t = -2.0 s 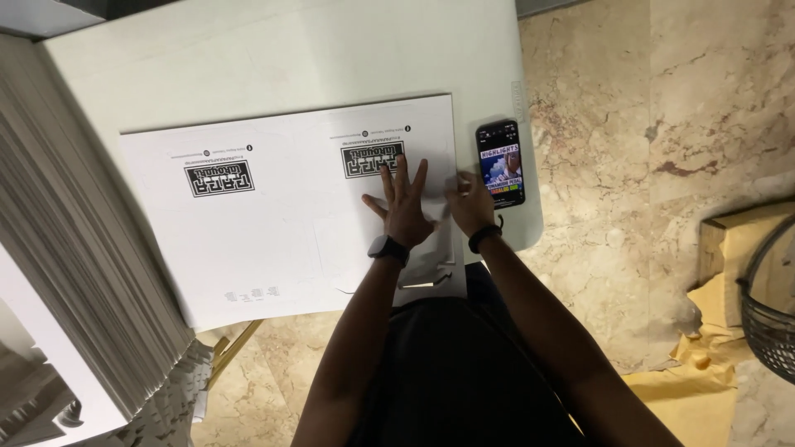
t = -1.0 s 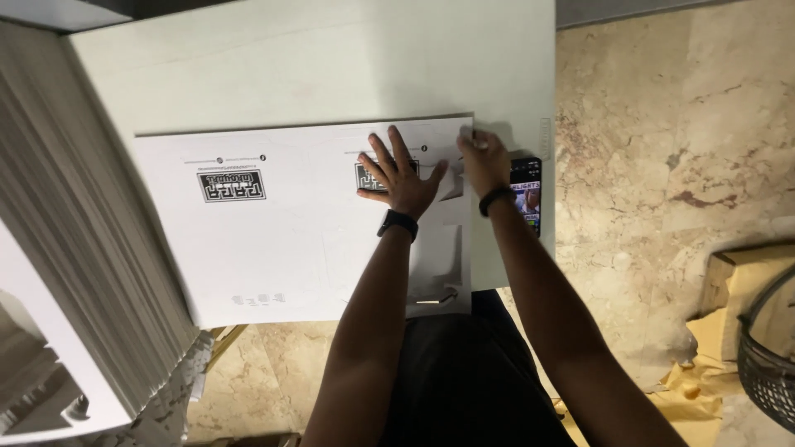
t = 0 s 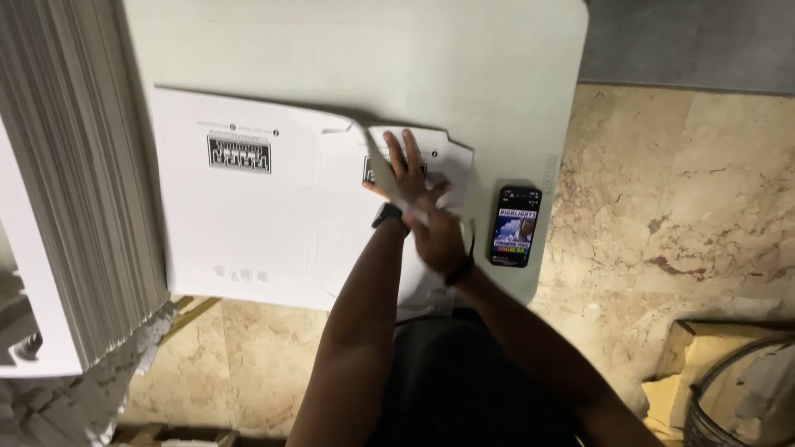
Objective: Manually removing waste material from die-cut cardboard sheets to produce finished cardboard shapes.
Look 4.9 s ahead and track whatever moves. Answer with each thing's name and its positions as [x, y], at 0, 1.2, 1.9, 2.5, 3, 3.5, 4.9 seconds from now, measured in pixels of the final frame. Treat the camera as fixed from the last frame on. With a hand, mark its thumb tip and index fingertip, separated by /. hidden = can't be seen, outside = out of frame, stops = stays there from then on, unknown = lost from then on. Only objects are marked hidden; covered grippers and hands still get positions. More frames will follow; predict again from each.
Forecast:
white die-cut cardboard sheets with two black logos: [311, 209] [318, 226] [318, 224] [319, 223] [324, 222] stops
left hand: [448, 174]/[405, 127] [456, 237]/[406, 180] [452, 231]/[407, 177] [443, 231]/[407, 177] [441, 229]/[407, 176] [442, 227]/[406, 176] [455, 233]/[408, 176]
right hand: [412, 196]/[424, 185] [455, 230]/[462, 224] [452, 233]/[456, 231] [443, 236]/[447, 238] [456, 230]/[452, 239] [450, 232]/[456, 227] [452, 235]/[460, 233]

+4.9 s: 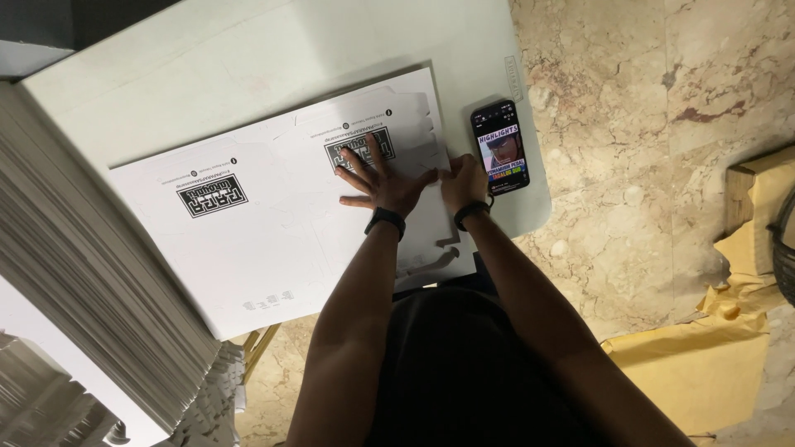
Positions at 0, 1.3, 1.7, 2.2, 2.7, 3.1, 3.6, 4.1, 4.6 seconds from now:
white die-cut cardboard sheets with two black logos: [311, 214] [308, 214] [311, 219] [291, 208] [304, 223] [310, 229] [299, 218] [290, 225] [288, 219]
left hand: [439, 174]/[368, 138] [431, 177]/[367, 138] [439, 180]/[368, 138] [411, 178]/[365, 140] [366, 170]/[335, 138] [310, 142]/[278, 114] [300, 138]/[279, 119] [299, 165]/[282, 152] [284, 157]/[268, 153]
right hand: [441, 177]/[449, 172] [444, 177]/[451, 162] [438, 174]/[448, 159] [417, 188]/[425, 181] [426, 192]/[437, 183] [432, 207]/[442, 200] [329, 174]/[339, 184] [294, 165]/[306, 184] [278, 187]/[299, 200]

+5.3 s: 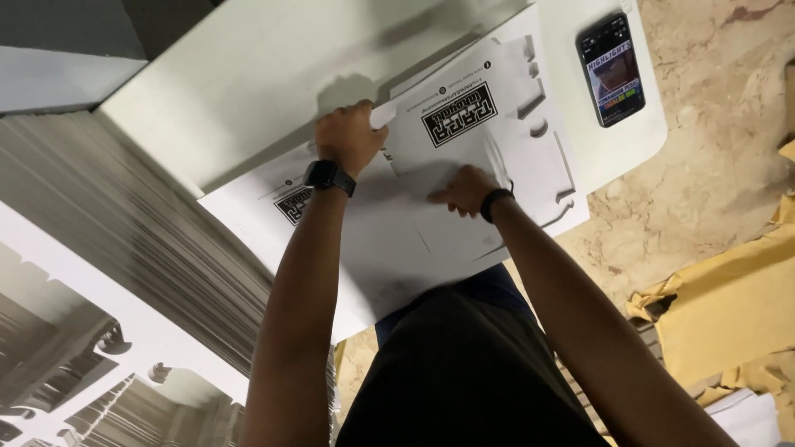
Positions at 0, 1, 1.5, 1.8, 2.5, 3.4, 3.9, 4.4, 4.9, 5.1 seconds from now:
white die-cut cardboard sheets with two black logos: [410, 196] [418, 214] [432, 219] [432, 221] [439, 226] [426, 220] [423, 201] [422, 213] [419, 205] [417, 206]
left hand: [384, 127]/[366, 126] [421, 299]/[427, 299] [442, 299]/[432, 291] [444, 299]/[429, 293] [472, 302]/[448, 300] [497, 263]/[492, 256] [495, 255]/[481, 276] [459, 281]/[472, 283] [460, 285]/[461, 283] [461, 278]/[457, 276]
right hand: [425, 199]/[448, 209] [465, 254]/[488, 257] [472, 263]/[494, 256] [473, 262]/[490, 255] [473, 254]/[481, 251] [483, 268]/[506, 261] [480, 267]/[501, 261] [491, 273]/[507, 266] [492, 259]/[503, 258] [490, 250]/[496, 251]

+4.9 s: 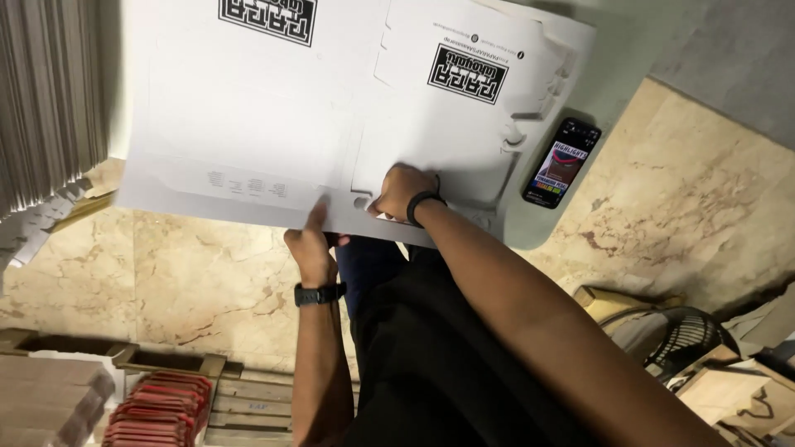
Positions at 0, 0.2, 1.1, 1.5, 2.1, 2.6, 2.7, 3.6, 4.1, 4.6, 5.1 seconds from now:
white die-cut cardboard sheets with two black logos: [360, 106] [358, 103] [354, 104] [354, 108] [361, 107] [359, 106] [365, 104] [346, 106] [342, 99] [344, 100] [325, 102]
left hand: [325, 209]/[323, 213] [334, 201]/[328, 201] [335, 200]/[352, 207] [323, 206]/[360, 217] [334, 208]/[353, 212] [219, 183]/[214, 195] [230, 180]/[221, 188] [212, 153]/[200, 178] [203, 193]/[206, 208] [191, 165]/[170, 184] [190, 186]/[166, 195]
right hand: [373, 212]/[383, 220] [378, 203]/[382, 210] [367, 206]/[381, 210] [369, 207]/[379, 210] [367, 209]/[380, 216] [361, 217]/[379, 218] [370, 200]/[384, 209] [218, 186]/[216, 90] [215, 179]/[205, 87] [170, 173]/[198, 89] [166, 171]/[201, 84]

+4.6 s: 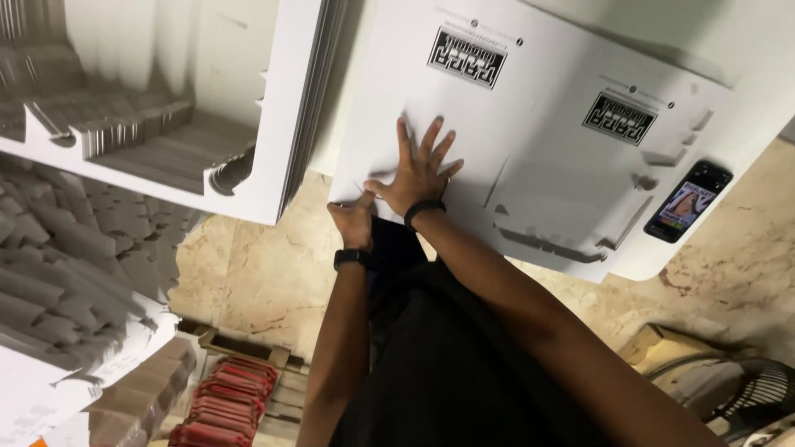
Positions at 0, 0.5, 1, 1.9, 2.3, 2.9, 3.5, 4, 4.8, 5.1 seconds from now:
white die-cut cardboard sheets with two black logos: [517, 139] [504, 141] [508, 144] [516, 167] [516, 166] [517, 156] [521, 159] [518, 158] [519, 161] [527, 169]
left hand: [378, 184]/[346, 197] [373, 200]/[345, 206] [350, 197]/[323, 175] [367, 179]/[345, 178] [368, 177]/[349, 182] [360, 176]/[341, 164] [371, 218]/[338, 222] [360, 215]/[347, 223] [371, 215]/[343, 200] [449, 228]/[478, 184]
right hand: [367, 189]/[403, 125] [357, 187]/[400, 120] [363, 189]/[402, 133] [363, 189]/[422, 134] [364, 186]/[423, 132] [365, 184]/[424, 130] [369, 211]/[416, 142] [369, 218]/[411, 144] [406, 195]/[426, 159] [489, 252]/[474, 254]

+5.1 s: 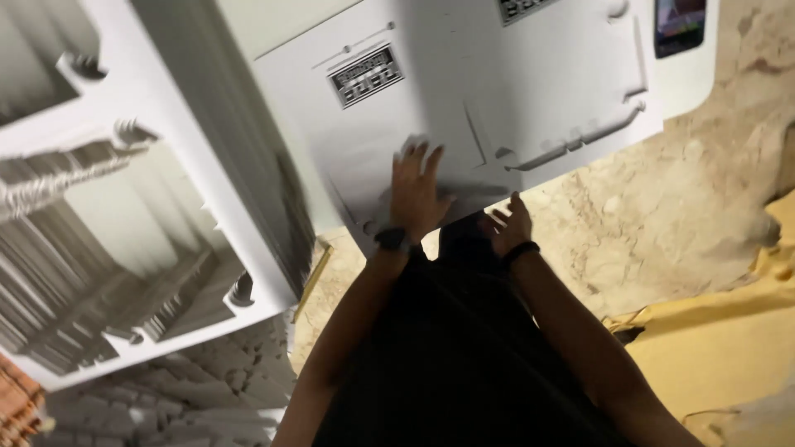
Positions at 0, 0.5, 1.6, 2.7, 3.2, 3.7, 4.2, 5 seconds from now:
white die-cut cardboard sheets with two black logos: [472, 99] [488, 96] [481, 107] [479, 92] [467, 100] [465, 95] [463, 100] [481, 104]
left hand: [448, 198]/[439, 145] [484, 184]/[463, 101] [487, 184]/[461, 103] [481, 193]/[463, 109] [566, 250]/[568, 247] [420, 204]/[428, 188] [335, 141]/[298, 141] [336, 144]/[314, 150]
right hand: [514, 188]/[507, 198] [513, 176]/[491, 192] [501, 192]/[477, 199] [498, 191]/[498, 205] [508, 181]/[496, 203] [506, 186]/[492, 211] [514, 214]/[513, 228] [388, 146]/[404, 165]

